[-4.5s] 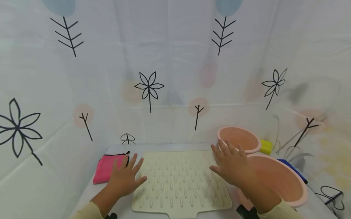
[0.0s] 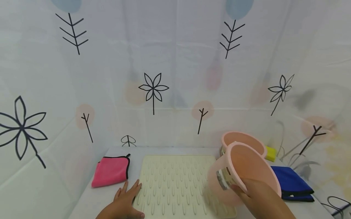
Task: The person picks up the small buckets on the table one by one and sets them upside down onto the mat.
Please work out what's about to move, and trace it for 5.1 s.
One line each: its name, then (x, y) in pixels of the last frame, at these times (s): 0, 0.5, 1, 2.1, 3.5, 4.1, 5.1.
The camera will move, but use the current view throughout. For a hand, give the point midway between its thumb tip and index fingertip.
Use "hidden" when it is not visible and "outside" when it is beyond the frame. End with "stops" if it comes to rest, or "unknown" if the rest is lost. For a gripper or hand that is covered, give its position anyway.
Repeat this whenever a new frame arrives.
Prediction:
small pink plastic bucket: (243, 175) (224, 168) (207, 164) (197, 172) (195, 175) (191, 178) (182, 175)
left hand: (148, 201) (148, 200) (148, 201) (148, 201) (177, 177) (179, 180) (170, 176)
right hand: (235, 185) (222, 182) (213, 182) (212, 184) (211, 188) (208, 191) (220, 187)

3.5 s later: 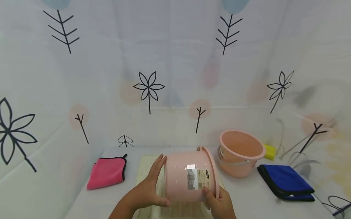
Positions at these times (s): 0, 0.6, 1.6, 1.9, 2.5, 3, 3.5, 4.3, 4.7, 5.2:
small pink plastic bucket: (191, 176) (188, 179) (178, 176) (173, 173) (159, 166) (144, 166) (136, 172) (136, 177) (146, 174) (148, 170)
left hand: (173, 179) (175, 181) (166, 178) (162, 176) (148, 172) (135, 173) (125, 180) (133, 186) (146, 182) (149, 164)
right hand: (209, 189) (205, 193) (218, 187) (223, 191) (228, 202) stops

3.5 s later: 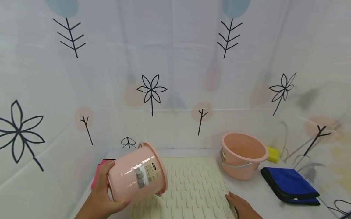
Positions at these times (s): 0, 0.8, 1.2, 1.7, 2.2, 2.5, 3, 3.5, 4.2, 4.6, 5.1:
small pink plastic bucket: (138, 173) (138, 178) (149, 175) (150, 171) (153, 169) (152, 166) (156, 174) (160, 182) stops
left hand: (128, 181) (135, 186) (149, 183) (151, 165) (155, 152) (156, 147) (167, 157) (176, 169) (172, 155) (146, 153) (145, 192)

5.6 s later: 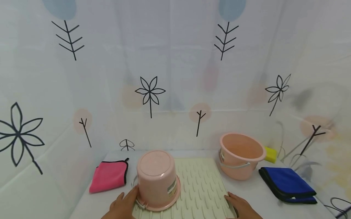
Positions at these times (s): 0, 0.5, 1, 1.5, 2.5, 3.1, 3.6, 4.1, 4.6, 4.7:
right hand: (230, 207) (231, 207) (231, 207) (234, 202) (245, 163) (243, 168) (243, 169) (243, 168) (245, 170) (246, 171)

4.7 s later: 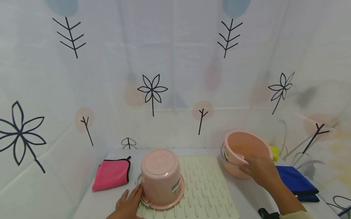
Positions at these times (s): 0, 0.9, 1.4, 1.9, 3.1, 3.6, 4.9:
small pink plastic bucket: (247, 155) (242, 160) (237, 161) (235, 161) (229, 167) stops
right hand: (249, 169) (248, 178) (250, 181) (250, 179) stops

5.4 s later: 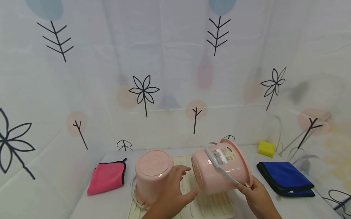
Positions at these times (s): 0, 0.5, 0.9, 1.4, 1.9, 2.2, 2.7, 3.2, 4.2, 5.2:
small pink plastic bucket: (221, 167) (221, 168) (221, 170) (220, 173) (217, 172) (213, 169) (212, 166) (198, 149) (206, 169) (209, 179)
left hand: (200, 179) (203, 177) (205, 178) (209, 183) (209, 183) (207, 180) (205, 176) (193, 158) (211, 171) (228, 177)
right hand: (242, 175) (243, 175) (242, 177) (241, 178) (245, 176) (244, 179) (233, 197) (230, 206) stops

